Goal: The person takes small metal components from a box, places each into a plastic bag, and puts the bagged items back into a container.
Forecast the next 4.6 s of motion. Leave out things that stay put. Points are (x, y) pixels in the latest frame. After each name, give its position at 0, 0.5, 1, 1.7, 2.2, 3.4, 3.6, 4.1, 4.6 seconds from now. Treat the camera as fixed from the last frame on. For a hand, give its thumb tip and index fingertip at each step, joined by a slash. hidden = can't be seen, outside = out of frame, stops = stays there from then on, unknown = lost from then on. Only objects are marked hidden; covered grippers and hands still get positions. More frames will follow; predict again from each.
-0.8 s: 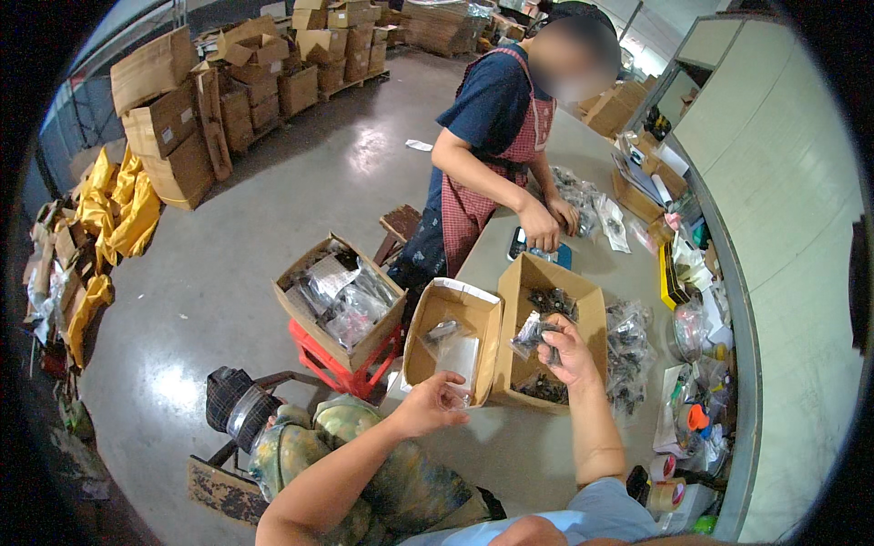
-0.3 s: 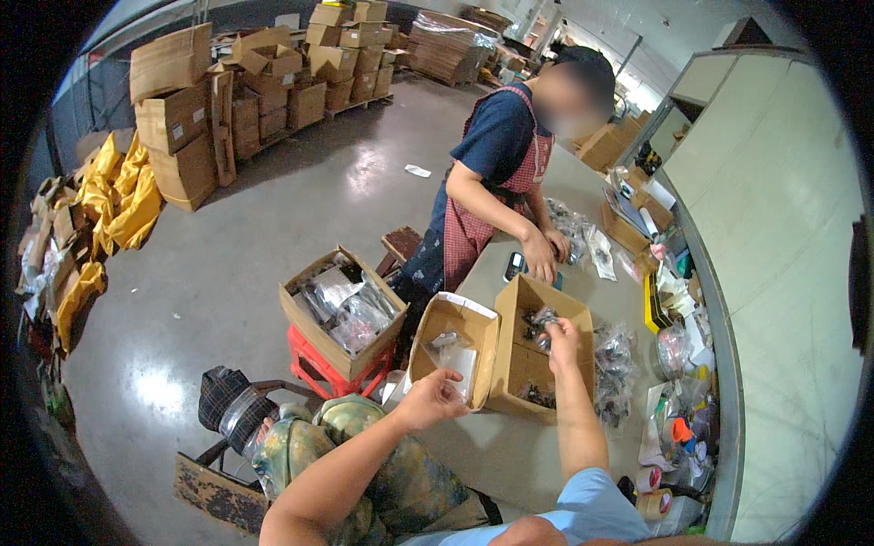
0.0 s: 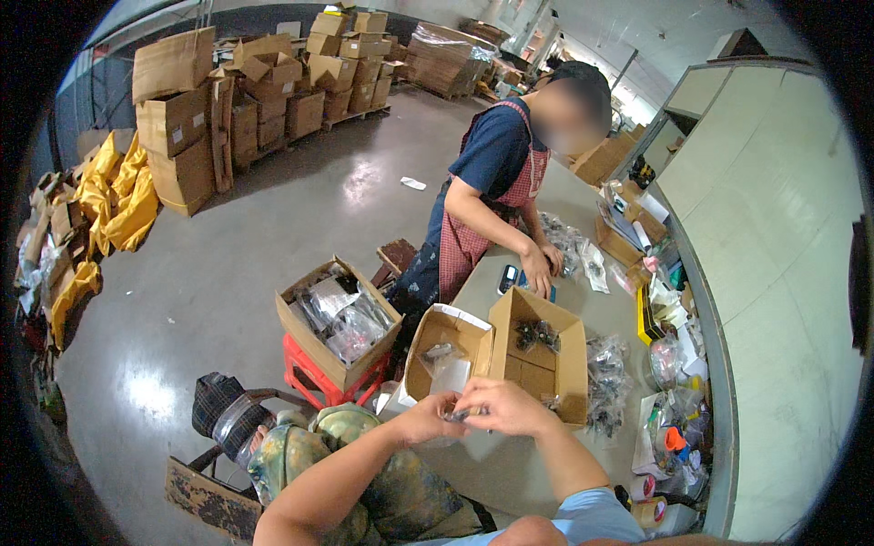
clear plastic zip bag: (452, 422) (442, 436) (440, 436) (459, 406) (457, 412) hidden hidden hidden hidden
small packet of dark metal parts: (459, 414) (447, 426) (441, 438) (459, 413) hidden hidden hidden hidden hidden
clear plastic zip bag: hidden hidden hidden hidden hidden (463, 376) (463, 376) (446, 382) (442, 385)
left hand: (469, 433)/(472, 408) (471, 435)/(480, 414) (471, 425)/(483, 389) (461, 395)/(461, 393) (454, 401)/(453, 407) (443, 397)/(444, 388) (432, 391)/(432, 379) (433, 381)/(430, 368) (427, 381)/(422, 371)
right hand: (469, 421)/(462, 410) (448, 400)/(453, 389) (463, 433)/(459, 417) (465, 410)/(472, 403) (461, 410)/(461, 407) (623, 371)/(622, 376) (540, 373)/(541, 376) (453, 392)/(454, 390) (444, 391)/(450, 394)

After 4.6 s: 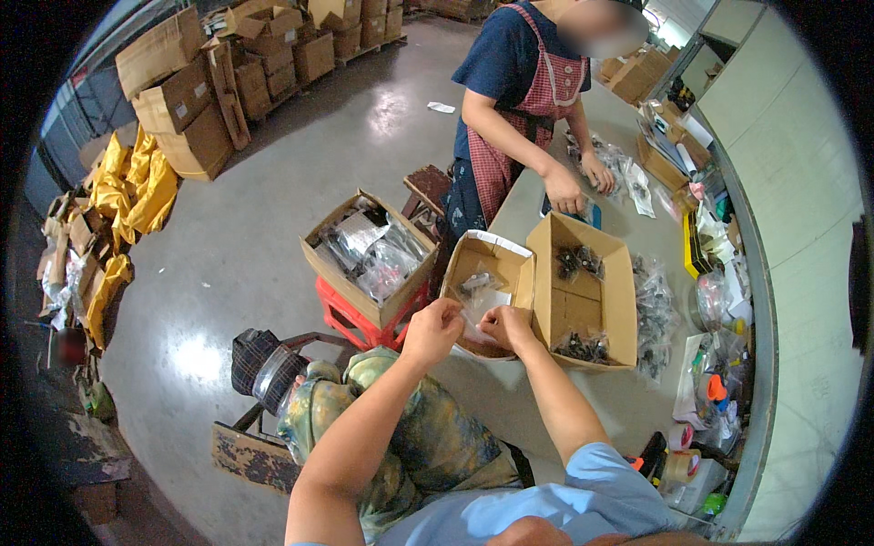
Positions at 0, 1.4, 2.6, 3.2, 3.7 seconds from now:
clear plastic zip bag: (477, 322) (482, 340) (476, 336) (481, 345) (485, 355)
small packet of dark metal parts: hidden hidden (576, 271) (532, 316) (494, 332)
left hand: (460, 319)/(455, 308) (477, 333)/(465, 326) (487, 357)/(476, 324) (494, 365)/(491, 340) (495, 378)/(495, 357)
right hand: (481, 326)/(488, 330) (484, 349)/(485, 329) (574, 277)/(579, 280) (533, 326)/(527, 312) (473, 351)/(472, 312)

